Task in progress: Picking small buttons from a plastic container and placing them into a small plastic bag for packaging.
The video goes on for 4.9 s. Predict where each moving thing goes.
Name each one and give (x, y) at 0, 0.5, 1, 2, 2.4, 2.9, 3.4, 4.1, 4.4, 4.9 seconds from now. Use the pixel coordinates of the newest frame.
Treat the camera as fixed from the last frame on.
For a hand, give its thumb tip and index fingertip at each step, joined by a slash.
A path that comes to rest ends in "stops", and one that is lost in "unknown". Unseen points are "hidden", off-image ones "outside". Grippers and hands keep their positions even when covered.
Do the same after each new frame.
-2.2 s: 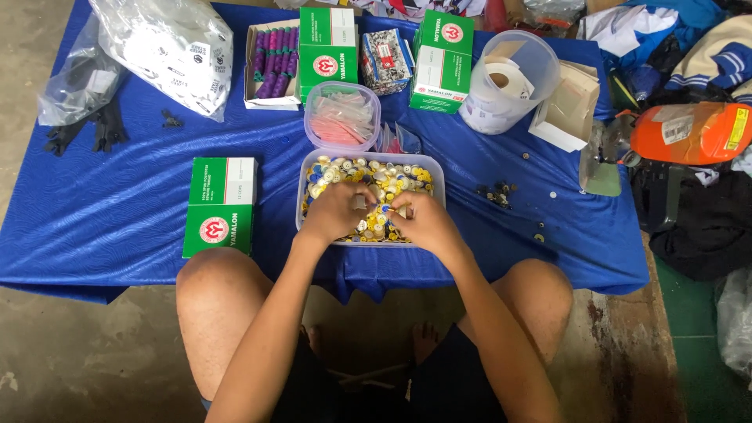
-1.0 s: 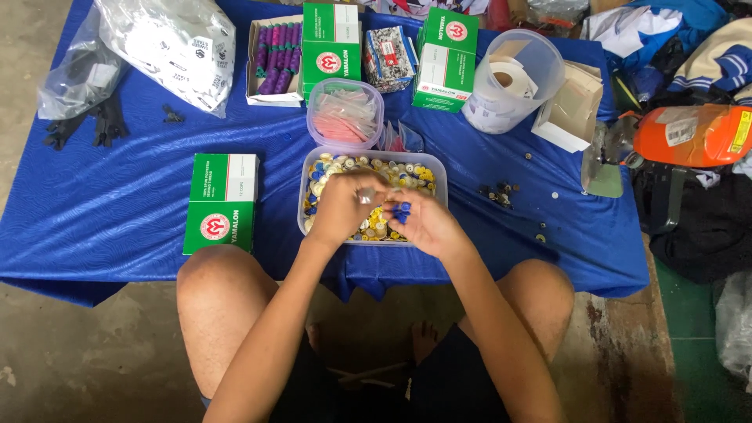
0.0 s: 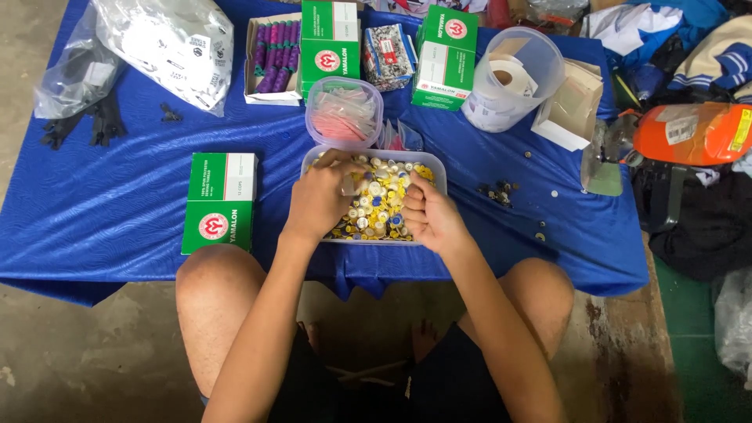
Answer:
small clear plastic bag: (350, 184) (366, 199) (361, 197) (369, 198) (379, 196) (378, 200) (382, 198) (394, 187) (387, 198) (397, 204)
bunch of small blue buttons: (398, 211) (405, 207) (411, 203) (417, 197) (426, 196) (416, 206) hidden hidden hidden (422, 192)
left hand: (354, 188)/(361, 175) (367, 206)/(374, 198) (379, 199)/(385, 191) (388, 192)/(389, 180) (399, 201)/(386, 188) (403, 218)/(400, 175) (400, 203)/(403, 190) (394, 208)/(389, 166) (407, 206)/(399, 183) (409, 222)/(404, 176)
right hand: (410, 174)/(420, 197) (389, 208)/(389, 202) (386, 195)/(385, 191) (392, 189)/(386, 185) (399, 185)/(395, 181) (394, 196)/(385, 195) (396, 190)/(394, 201) (419, 183)/(418, 189) (400, 193)/(395, 195) (422, 199)/(405, 177)

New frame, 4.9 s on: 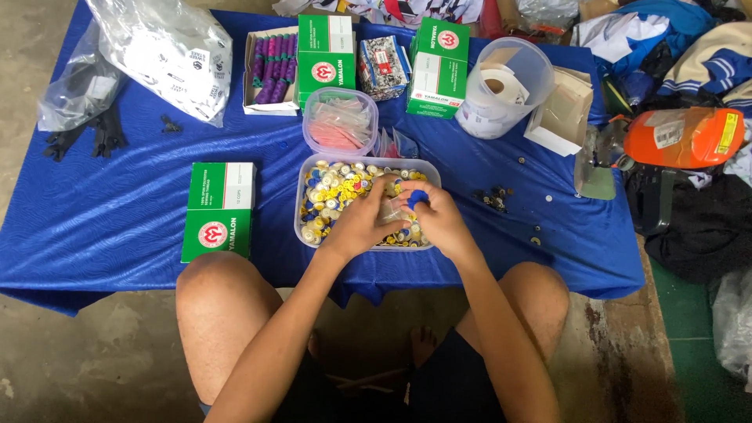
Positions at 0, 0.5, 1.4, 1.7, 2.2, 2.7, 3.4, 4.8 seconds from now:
small clear plastic bag: (392, 210) (387, 204) (384, 205) (384, 204) (334, 166) (380, 222) (366, 196) (372, 212)
bunch of small blue buttons: (417, 199) (403, 200) (393, 203) (382, 205) hidden hidden hidden hidden
left hand: (404, 227)/(399, 182) (403, 218)/(394, 182) (405, 206)/(404, 185) (406, 209)/(407, 181) (361, 165)/(352, 160) (380, 232)/(382, 215) (390, 195)/(395, 189) (379, 221)/(375, 213)
right hand: (417, 206)/(400, 183) (402, 205)/(389, 186) (410, 198)/(392, 186) (403, 190)/(399, 178) (391, 231)/(389, 225) (406, 214)/(403, 213) (400, 197)/(396, 190) (400, 213)/(399, 215)

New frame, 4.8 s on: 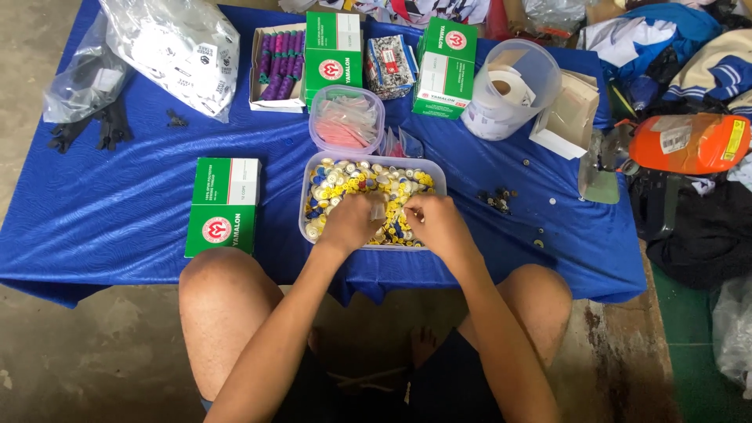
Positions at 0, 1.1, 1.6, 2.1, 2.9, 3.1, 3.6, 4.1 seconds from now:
small clear plastic bag: (377, 210) (361, 188) (362, 189) (365, 191) (365, 190) (364, 187) (384, 203) (409, 217)
bunch of small blue buttons: hidden hidden hidden hidden (369, 225) (367, 221) (397, 226) hidden
left hand: (384, 220)/(380, 212) (379, 194)/(388, 197) (381, 196)/(385, 204) (384, 201)/(384, 205) (393, 187)/(392, 199) (387, 185)/(385, 196) (411, 202)/(407, 190) (428, 220)/(427, 185)
right hand: (406, 213)/(404, 214) (405, 197)/(399, 190) (404, 198)/(399, 189) (397, 205)/(389, 195) (392, 208)/(385, 199) (407, 198)/(396, 191) (402, 199)/(401, 215) (410, 184)/(394, 199)

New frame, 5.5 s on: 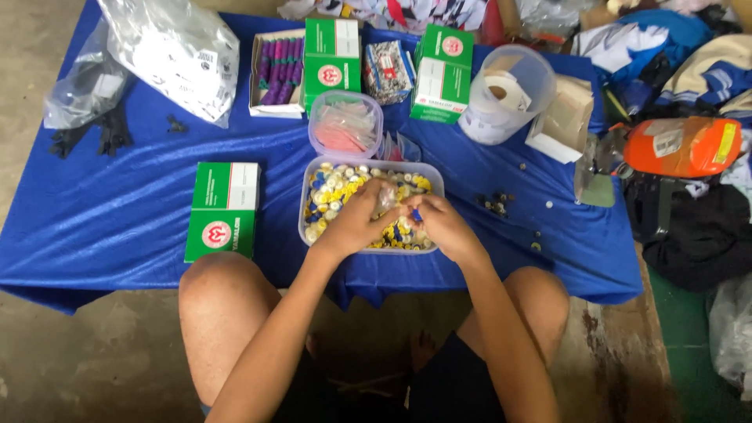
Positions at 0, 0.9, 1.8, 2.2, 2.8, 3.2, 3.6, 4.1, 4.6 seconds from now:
small clear plastic bag: (385, 200) (394, 205) (331, 166) (373, 209) (368, 206) (363, 205) (366, 215) (369, 210) (374, 217)
bunch of small blue buttons: (416, 215) (409, 200) (334, 176) hidden hidden hidden hidden hidden hidden
left hand: (408, 205)/(394, 188) (413, 218)/(403, 188) (309, 143)/(337, 149) (382, 220)/(379, 215) (373, 221)/(374, 204) (367, 216)/(368, 199) (365, 227)/(366, 214) (378, 223)/(376, 209) (375, 232)/(382, 215)
right hand: (422, 208)/(405, 215) (418, 207)/(402, 183) (404, 221)/(399, 213) (405, 227)/(400, 222) (387, 223)/(382, 213) (393, 217)/(384, 201) (380, 231)/(379, 219) (386, 217)/(381, 208) (399, 214)/(391, 207)

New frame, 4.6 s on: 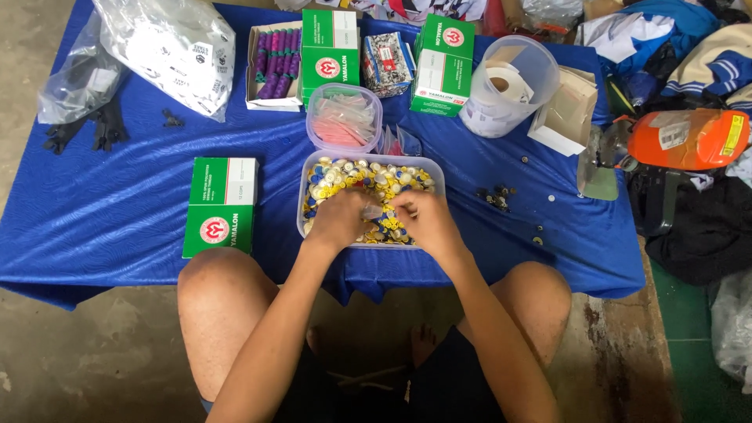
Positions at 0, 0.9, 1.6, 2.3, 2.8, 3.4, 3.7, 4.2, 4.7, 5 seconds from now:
small clear plastic bag: (371, 211) (375, 208) (369, 196) (371, 210) (366, 194) (377, 201) (384, 205) (385, 202) (381, 205) (366, 193)
small blue button: hidden (389, 211) (388, 210) (391, 209) (385, 197) (408, 180) (397, 190) (399, 186) (385, 205) hidden
left hand: (372, 227)/(379, 209) (372, 213)/(379, 208) (384, 201)/(386, 194) (369, 216)/(376, 207) (382, 200)/(386, 190) (400, 209)/(393, 196) (408, 222)/(397, 205) (409, 220)/(400, 201) (404, 214)/(395, 203) (390, 194)/(381, 193)
right hand: (397, 208)/(388, 202) (393, 214)/(389, 209) (388, 210)/(389, 202) (390, 214)/(392, 207) (388, 205)/(385, 198) (406, 184)/(408, 177) (398, 197)/(394, 187) (402, 196)/(399, 184) (396, 203)/(382, 195) (410, 213)/(407, 219)

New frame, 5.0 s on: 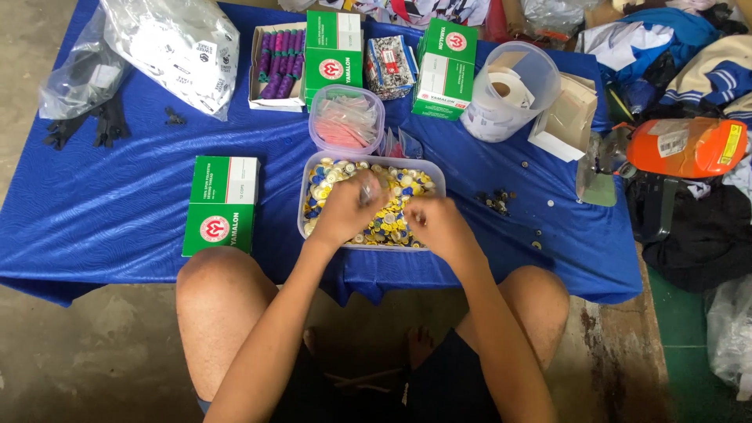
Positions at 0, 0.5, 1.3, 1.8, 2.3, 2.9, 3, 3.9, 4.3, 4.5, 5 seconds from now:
small clear plastic bag: (365, 194) (375, 210) (371, 201) (360, 190) (367, 194) (376, 204) (381, 205) (341, 173) (373, 211) (361, 201) (368, 208)
left hand: (389, 195)/(380, 194) (374, 219)/(377, 210) (376, 206)/(380, 202) (381, 191)/(382, 185) (392, 193)/(392, 184) (400, 217)/(393, 193) (403, 220)/(397, 192) (363, 162)/(364, 159) (372, 221)/(376, 211) (358, 211)/(365, 201) (368, 215)/(371, 207)
right hand: (409, 214)/(406, 220) (407, 214)/(401, 209) (397, 200)/(394, 190) (385, 198)/(388, 184) (395, 192)/(387, 185) (404, 195)/(396, 184) (400, 197)/(388, 187) (388, 225)/(382, 214) (394, 221)/(391, 214) (392, 220)/(392, 211) (384, 224)/(387, 215)

